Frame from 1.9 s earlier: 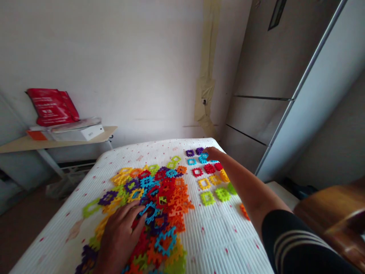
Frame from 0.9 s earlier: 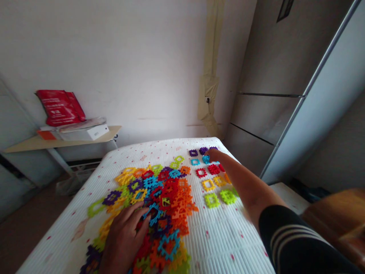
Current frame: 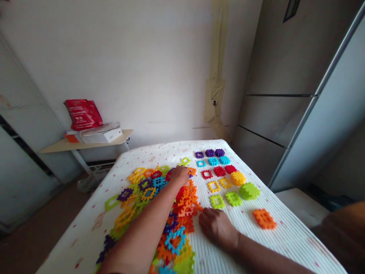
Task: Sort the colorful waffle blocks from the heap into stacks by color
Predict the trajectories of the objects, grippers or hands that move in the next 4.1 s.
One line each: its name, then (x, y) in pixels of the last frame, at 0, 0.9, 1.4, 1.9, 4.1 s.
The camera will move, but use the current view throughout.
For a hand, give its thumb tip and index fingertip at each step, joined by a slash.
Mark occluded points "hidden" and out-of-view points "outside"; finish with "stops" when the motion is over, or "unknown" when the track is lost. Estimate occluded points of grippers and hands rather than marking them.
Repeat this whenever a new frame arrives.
purple window waffle block: (177, 172) (185, 171) (178, 192) (173, 202) (209, 151)
left hand: (187, 176)/(188, 173) (182, 171)/(182, 170) (173, 187)/(172, 178) (175, 197)/(171, 182) unknown
right hand: (202, 219)/(204, 226) (201, 219)/(203, 224) (200, 215)/(198, 217) (183, 206)/(177, 193) (212, 155)/(209, 151)

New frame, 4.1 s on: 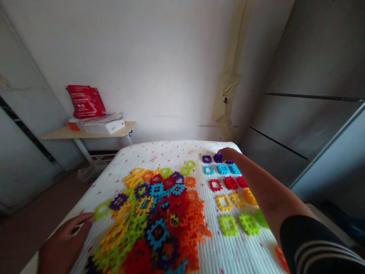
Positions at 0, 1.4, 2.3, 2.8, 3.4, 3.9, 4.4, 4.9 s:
purple window waffle block: (119, 202) (115, 204) (143, 229) (146, 240) (216, 155) (218, 156) stops
right hand: (222, 161)/(218, 156) (185, 245)/(180, 242) (165, 248)/(155, 224) (153, 245)/(143, 224) (217, 160)/(213, 152) (223, 159)/(218, 152) (222, 161)/(217, 153) (222, 160)/(216, 150)

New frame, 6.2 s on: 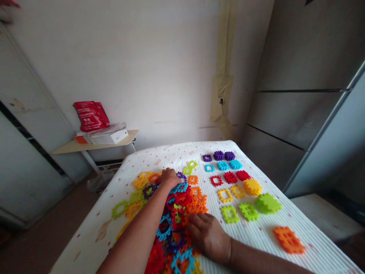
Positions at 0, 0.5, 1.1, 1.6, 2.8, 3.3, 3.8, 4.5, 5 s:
purple window waffle block: hidden (167, 197) (167, 213) (168, 213) (218, 151) stops
left hand: (180, 181)/(175, 175) (164, 206)/(167, 188) (164, 222)/(168, 193) (162, 211)/(158, 190) (159, 204)/(152, 191) (159, 204)/(153, 193) (159, 204)/(155, 194) (155, 207)/(156, 198) (156, 208)/(159, 200)
right hand: (189, 232)/(189, 230) (192, 227)/(189, 229) (178, 223)/(169, 205) (179, 217)/(168, 202) (222, 154)/(217, 147) (221, 156)/(216, 149) unknown

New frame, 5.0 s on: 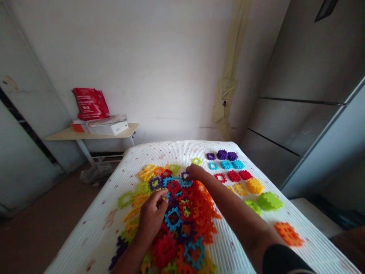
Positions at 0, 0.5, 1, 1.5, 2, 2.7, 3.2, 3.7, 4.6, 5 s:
purple open-frame waffle block: (186, 176) (185, 175) (192, 171) (191, 172) (191, 171) (210, 154) stops
left hand: (166, 199)/(167, 192) (166, 200)/(168, 193) (166, 200)/(169, 194) (166, 199)/(168, 194) (166, 200)/(168, 195) (167, 200)/(168, 195) (167, 200)/(167, 195) (167, 200)/(168, 195) (160, 190)/(163, 185) (153, 183)/(153, 179)
right hand: (186, 181)/(187, 173) (188, 172)/(186, 170) (198, 170)/(196, 167) (194, 177)/(188, 168) (196, 175)/(188, 166) (211, 157)/(208, 150) (209, 157)/(209, 153) (208, 158)/(208, 154) (202, 166)/(194, 159) (185, 222)/(185, 218)

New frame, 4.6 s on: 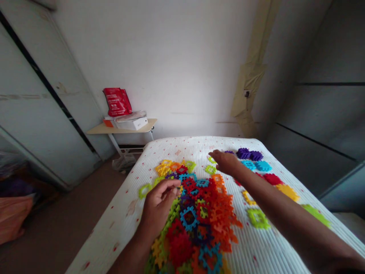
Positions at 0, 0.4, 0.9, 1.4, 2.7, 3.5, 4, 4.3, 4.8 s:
purple open-frame waffle block: (172, 177) (172, 177) (173, 179) (178, 182) (222, 151) (228, 152) stops
lime green open-frame waffle block: (212, 160) (212, 160) (212, 160) (212, 160) (212, 160) (212, 160) (208, 163) (206, 165) (198, 170)
lime green window waffle block: (210, 170) (210, 170) (210, 170) (210, 170) (210, 170) (210, 170) (210, 170) (209, 171) (207, 186)
left hand: (175, 189)/(179, 184) (169, 178)/(169, 174) (171, 179)/(169, 180) (179, 186)/(175, 187) (187, 199)/(186, 201) (187, 200)/(186, 202) (186, 200)/(186, 202) (187, 201)/(187, 203) (185, 199)/(185, 198)
right hand: (219, 165)/(211, 157) (201, 224)/(201, 219) (198, 230)/(198, 225) (200, 227)/(198, 224) (224, 157)/(219, 148) (227, 156)/(228, 151) (207, 170)/(208, 158) (206, 171)/(208, 164) (202, 179)/(201, 176)

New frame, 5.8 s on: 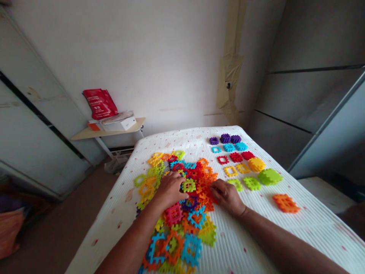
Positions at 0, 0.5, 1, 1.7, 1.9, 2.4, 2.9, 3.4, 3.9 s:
lime green window waffle block: (189, 185) (185, 181) (193, 189) (206, 202) (203, 206) (201, 206) (253, 181) (251, 182) (250, 182)
left hand: (185, 195)/(185, 182) (185, 191)/(182, 186) (183, 190)/(187, 186) (192, 201)/(191, 192) (196, 202)/(191, 192) (192, 205)/(184, 191) unknown
right hand: (212, 188)/(211, 191) (211, 189)/(210, 193) (212, 189)/(210, 191) (207, 218)/(202, 194) (204, 220)/(198, 195) (201, 213)/(196, 192) (259, 186)/(248, 176) (257, 186)/(248, 180) (256, 187)/(248, 180)

